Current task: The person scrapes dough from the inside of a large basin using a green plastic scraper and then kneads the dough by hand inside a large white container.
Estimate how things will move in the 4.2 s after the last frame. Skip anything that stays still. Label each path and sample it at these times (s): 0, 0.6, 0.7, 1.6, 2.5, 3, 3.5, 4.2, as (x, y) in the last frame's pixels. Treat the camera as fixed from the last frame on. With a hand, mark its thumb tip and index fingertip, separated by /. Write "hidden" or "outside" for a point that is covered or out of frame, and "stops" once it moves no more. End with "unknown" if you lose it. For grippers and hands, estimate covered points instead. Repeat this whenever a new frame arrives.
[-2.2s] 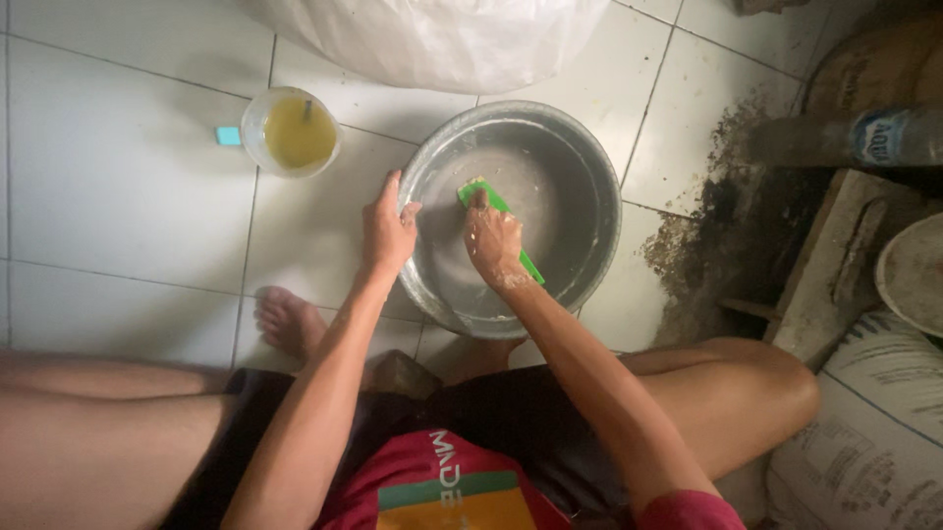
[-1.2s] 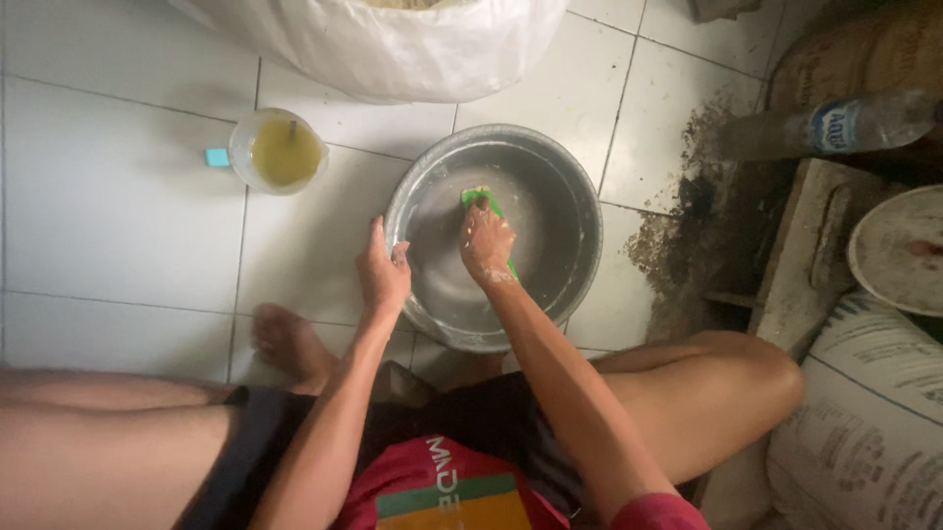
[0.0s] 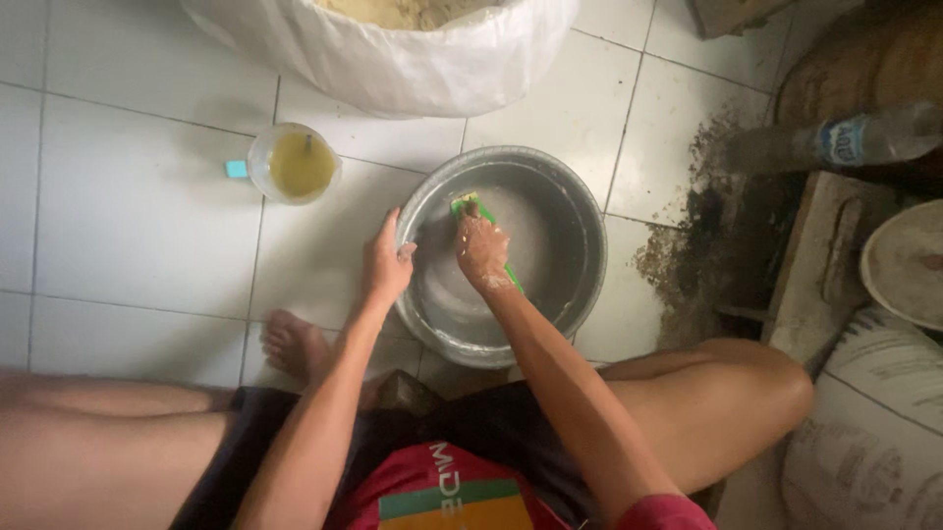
green plastic scraper: (477, 228) (508, 262) (507, 267) (493, 268) (485, 209) (500, 283) (466, 232) (477, 229)
large grey basin: (498, 256) (493, 255) (492, 252) (486, 260) (491, 255) (496, 252) (483, 268) (487, 257)
left hand: (410, 243)/(394, 208) (426, 214)/(408, 175) (423, 208)/(413, 166) (417, 220)/(395, 180) (418, 289)/(374, 257) (408, 232)/(393, 192) (414, 305)/(358, 280) (401, 227)/(398, 187)
right hand: (465, 229)/(462, 213) (504, 256)/(505, 257) (495, 265)/(492, 254) (499, 273)/(499, 267) (484, 232)/(487, 186) (489, 271)/(495, 280) (465, 245)/(455, 203) (468, 238)/(458, 207)

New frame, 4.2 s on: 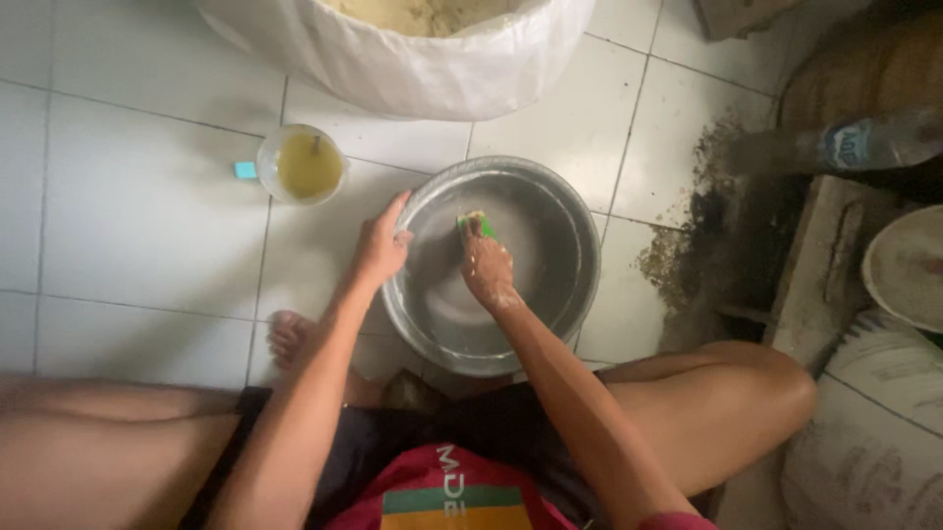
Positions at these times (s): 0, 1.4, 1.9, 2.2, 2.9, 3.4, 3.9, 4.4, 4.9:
green plastic scraper: (480, 237) (494, 268) (455, 224) (456, 216) (459, 249) (483, 252) (463, 233) (468, 239) (467, 218)
left hand: (405, 235)/(404, 194) (417, 217)/(395, 182) (409, 201)/(398, 175) (410, 226)/(393, 203) (420, 207)/(409, 175) (414, 274)/(385, 242) (409, 241)/(392, 207) (401, 273)/(380, 239) (393, 281)/(369, 245)
right hand: (472, 246)/(462, 215) (489, 273)/(492, 275) (452, 241)/(428, 207) (458, 241)/(451, 191) (463, 267)/(449, 252) (488, 270)/(482, 247) (461, 250)/(445, 209) (463, 255)/(452, 217) (460, 239)/(462, 189)

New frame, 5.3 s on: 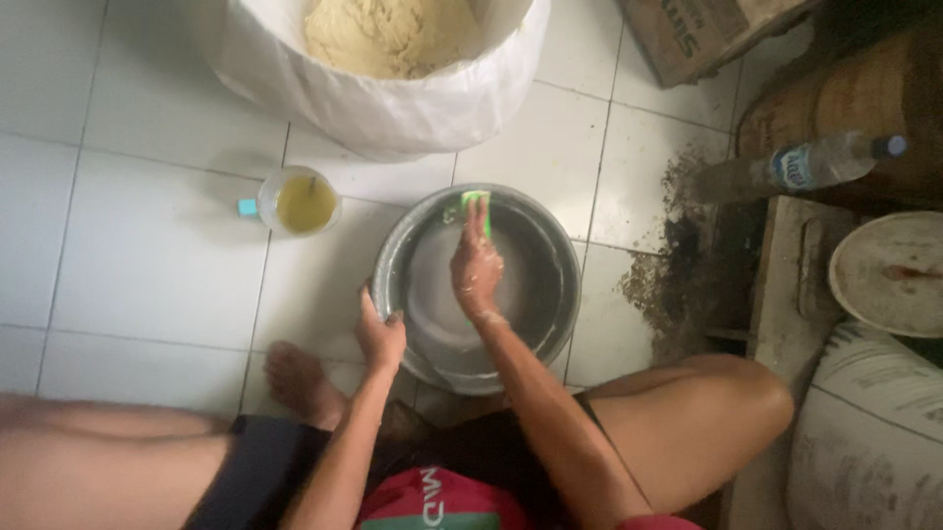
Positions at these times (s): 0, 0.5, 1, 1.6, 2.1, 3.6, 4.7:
green plastic scraper: (477, 221) (481, 286) (452, 266) (445, 255) (444, 242) (278, 25) (254, 27)
large grey basin: (476, 289) (479, 291) (474, 295) (475, 290) (496, 278) (506, 276) (506, 276)
left hand: (400, 314)/(369, 281) (404, 292)/(394, 277) (409, 233)/(400, 219) (406, 221)/(399, 215) (396, 235)/(390, 233) (209, 120)/(235, 109) (170, 139)/(169, 88)
right hand: (471, 239)/(475, 195) (481, 293)/(477, 280) (457, 288)/(435, 255) (449, 276)/(426, 242) (447, 262)/(425, 226) (433, 43)/outside (458, 6)/outside

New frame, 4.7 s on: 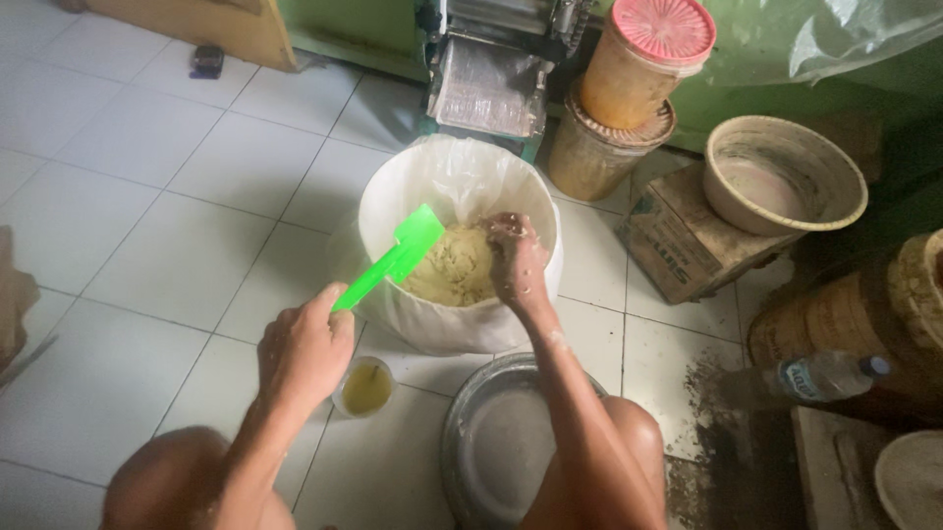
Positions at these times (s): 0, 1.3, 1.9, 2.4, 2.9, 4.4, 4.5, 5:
green plastic scraper: (392, 259) (421, 237) (621, 332) (536, 401) (507, 424) (497, 417) (495, 415) (495, 402)
large grey basin: (519, 442) (519, 442) (519, 442) (519, 442) (519, 442) (537, 417) (536, 418) (542, 464)
left hand: (339, 312)/(340, 286) (392, 327)/(386, 283) (486, 416)/(489, 398) (413, 430)/(418, 440) (435, 422)/(427, 428) (449, 417)/(441, 403) (448, 418)/(441, 403) (440, 421)/(425, 403)
right hand: (493, 247)/(483, 229) (493, 263)/(499, 228) (615, 341)/(633, 313) (540, 398)/(529, 390) (498, 429)/(489, 401) (478, 432)/(463, 408) (478, 432)/(463, 407) (494, 412)/(485, 379)

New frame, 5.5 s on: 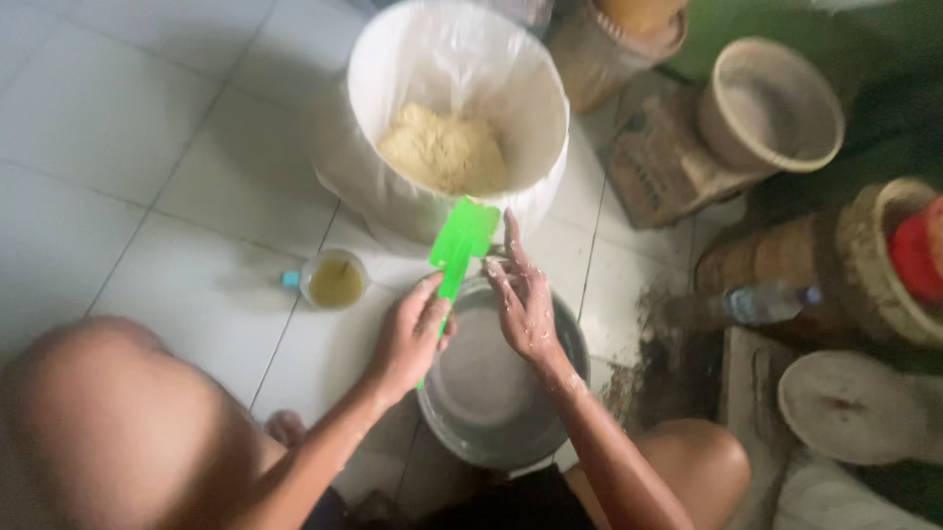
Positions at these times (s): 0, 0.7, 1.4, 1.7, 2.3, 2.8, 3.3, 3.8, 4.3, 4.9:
green plastic scraper: (457, 265) (339, 217) (264, 215) (257, 216) (264, 219) (267, 220) (275, 218) (276, 216) (279, 220) (299, 226)
left hand: (448, 302)/(454, 272) (350, 251)/(353, 219) (305, 258)/(304, 226) (300, 256)/(299, 223) (307, 264)/(309, 232) (308, 261)/(307, 228) (314, 257)/(313, 227) (312, 259)/(311, 227) (313, 260)/(312, 228) (316, 267)/(317, 239)
right hand: (483, 269)/(512, 210) (484, 194)/(432, 157) (474, 136)/(461, 129) (449, 155)/(447, 148) (478, 157)/(452, 153) (497, 164)/(480, 159) (456, 154)/(456, 147) (450, 148)/(459, 137) (476, 139)/(459, 131) (495, 158)/(491, 160)

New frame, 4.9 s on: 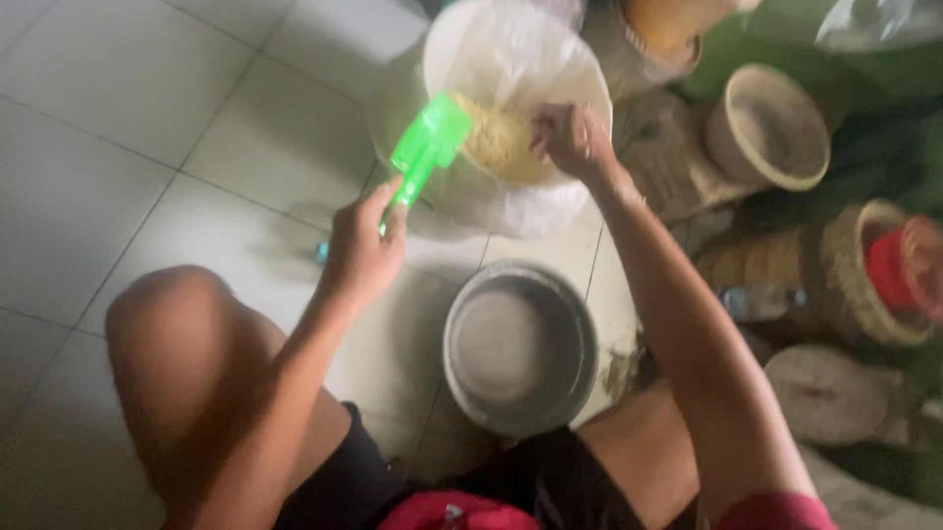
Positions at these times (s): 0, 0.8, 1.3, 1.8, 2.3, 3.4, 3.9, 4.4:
green plastic scraper: (420, 159) (416, 164) (422, 163) (502, 198) (496, 337) (604, 315) stops
left hand: (397, 209)/(397, 185) (395, 213)/(394, 184) (398, 208)/(398, 179) (466, 233)/(470, 208) (485, 328)/(478, 322) (586, 98)/(552, 66) (553, 114)/(507, 121) (533, 121)/(496, 93)
right hand: (540, 134)/(535, 136) (538, 143)/(526, 123) (527, 141)/(515, 113) (666, 102)/(590, 81) (672, 125)/(619, 86) (482, 109)/(496, 67) (428, 122)/(439, 99) (429, 126)/(452, 85)

